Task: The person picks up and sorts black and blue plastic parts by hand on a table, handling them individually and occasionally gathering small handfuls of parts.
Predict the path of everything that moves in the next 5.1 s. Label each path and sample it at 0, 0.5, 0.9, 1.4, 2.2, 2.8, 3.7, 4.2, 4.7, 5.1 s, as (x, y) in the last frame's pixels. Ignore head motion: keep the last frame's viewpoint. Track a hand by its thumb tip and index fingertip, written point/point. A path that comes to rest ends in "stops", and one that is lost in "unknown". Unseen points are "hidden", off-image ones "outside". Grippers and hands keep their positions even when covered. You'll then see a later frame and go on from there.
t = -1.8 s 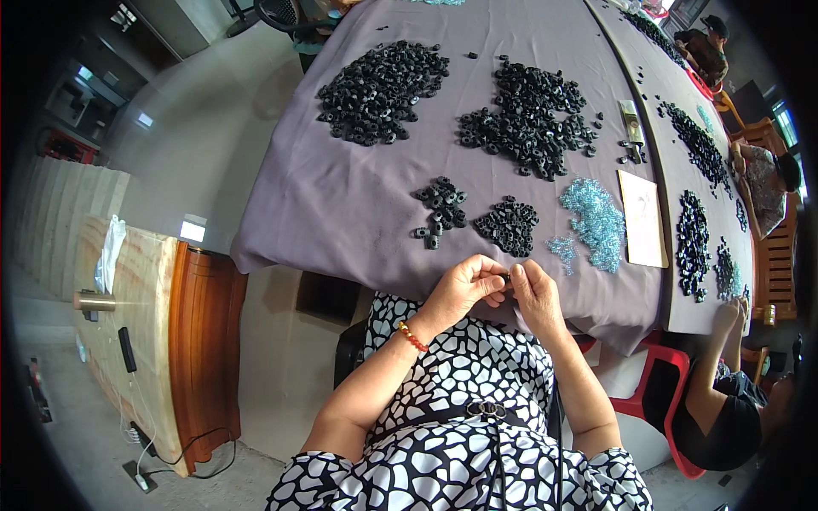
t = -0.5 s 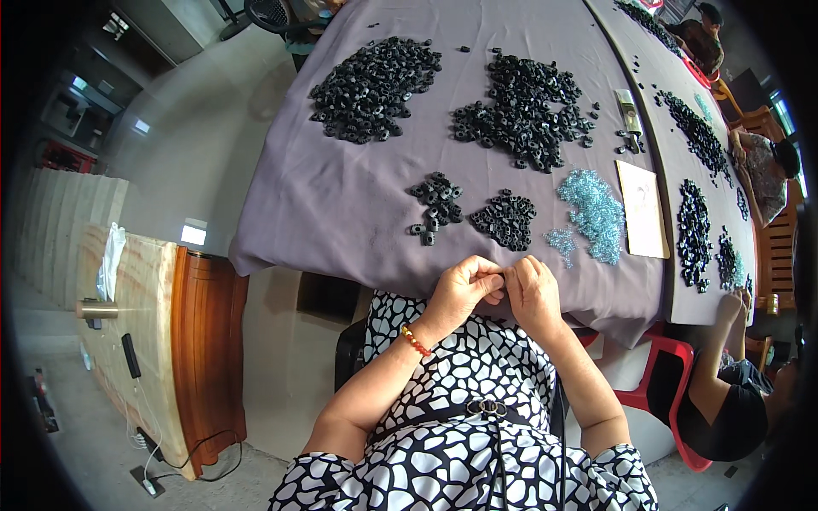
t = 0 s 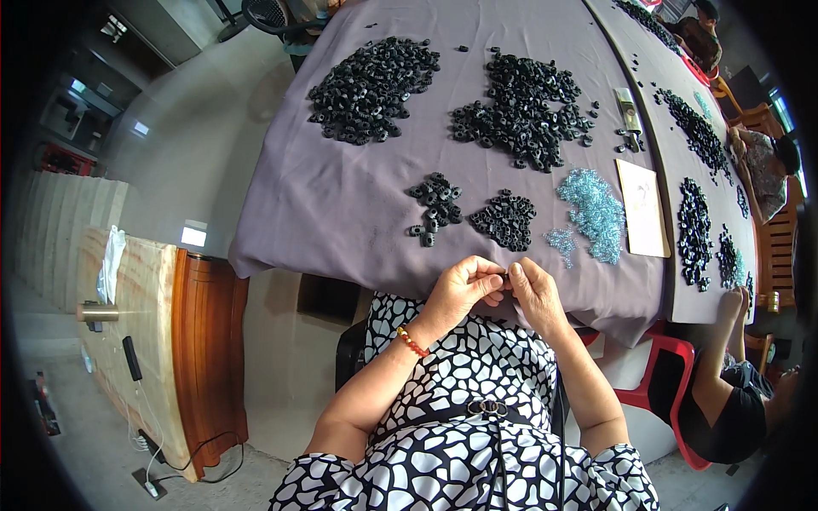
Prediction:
left hand: (498, 273)/(500, 270) (502, 280)/(504, 277) (499, 272)/(503, 269) (496, 270)/(503, 265) (495, 267)/(504, 256) (465, 223)/(463, 218) (463, 217)/(457, 215) (465, 231)/(458, 230) (483, 241)/(493, 251) (488, 251)/(492, 253)
right hand: (510, 263)/(514, 281) (509, 275)/(514, 280) (500, 288)/(514, 279) (498, 287)/(512, 277) (499, 285)/(509, 262) (508, 275)/(509, 257) stops

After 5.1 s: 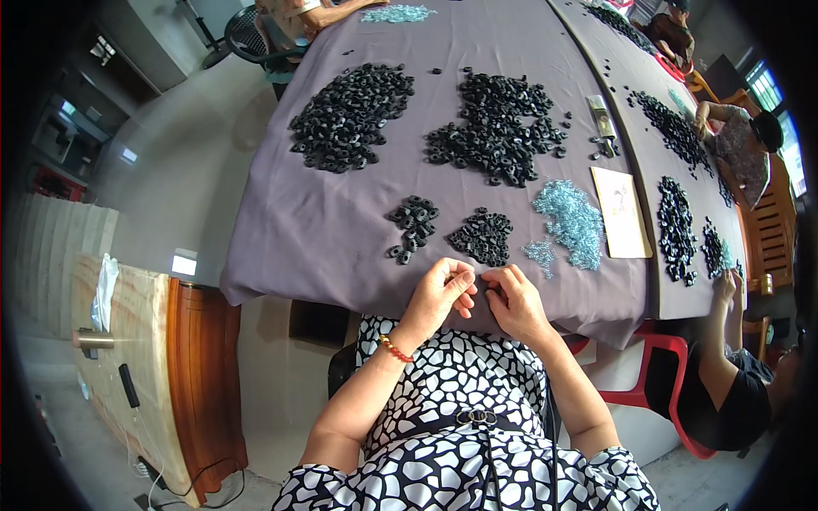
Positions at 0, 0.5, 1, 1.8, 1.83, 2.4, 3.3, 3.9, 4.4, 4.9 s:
black plastic oval shell: (458, 277) (462, 283) (460, 283) (461, 284) (460, 284) (461, 282) (465, 285) (466, 286) (478, 288) (475, 289)
tiny translucent blue plastic piece: hidden hidden hidden hidden hidden hidden (515, 277) (493, 281) (486, 284) hidden
left hand: (468, 268)/(473, 269) (480, 278)/(478, 280) (479, 279)/(478, 280) (478, 280)/(478, 281) (478, 280)/(478, 281) (475, 278)/(477, 278) (476, 282)/(481, 279) (479, 285)/(483, 283) stops
right hand: (492, 290)/(488, 273) (499, 293)/(493, 277) (554, 276)/(557, 269) (561, 266)/(566, 267) (561, 266)/(566, 267) (559, 269)/(561, 256) (519, 278)/(521, 271) (497, 283)/(499, 274) (492, 288)/(492, 278) (490, 292)/(487, 279)

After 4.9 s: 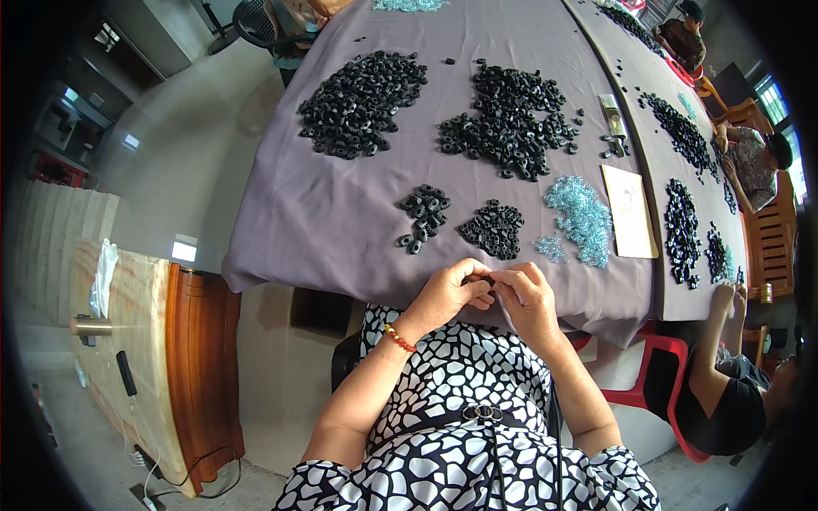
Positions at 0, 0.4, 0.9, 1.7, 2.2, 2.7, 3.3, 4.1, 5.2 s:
pile of small black plastic rings: (492, 230) (492, 230) (492, 230) (492, 230) (492, 230) (489, 231) (480, 242) (498, 238) (498, 238)
right hand: (500, 285)/(497, 271) (510, 277)/(506, 263) (527, 275)/(518, 245) (523, 246)/(526, 240) (523, 246)/(524, 240) (514, 227)/(497, 194) (486, 243)/(463, 220) (521, 199)/(516, 185) (534, 208)/(532, 199)

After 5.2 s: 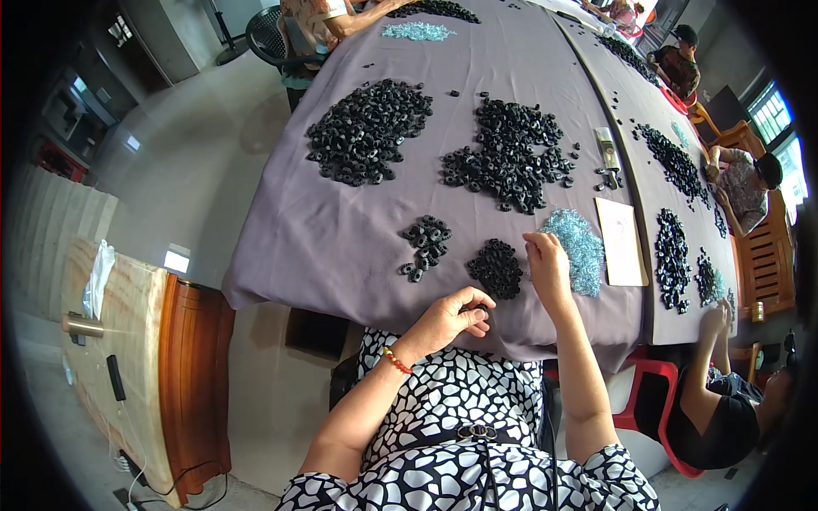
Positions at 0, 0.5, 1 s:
right hand: (530, 240)/(528, 231) (514, 250)/(518, 246) (519, 256)/(521, 255)

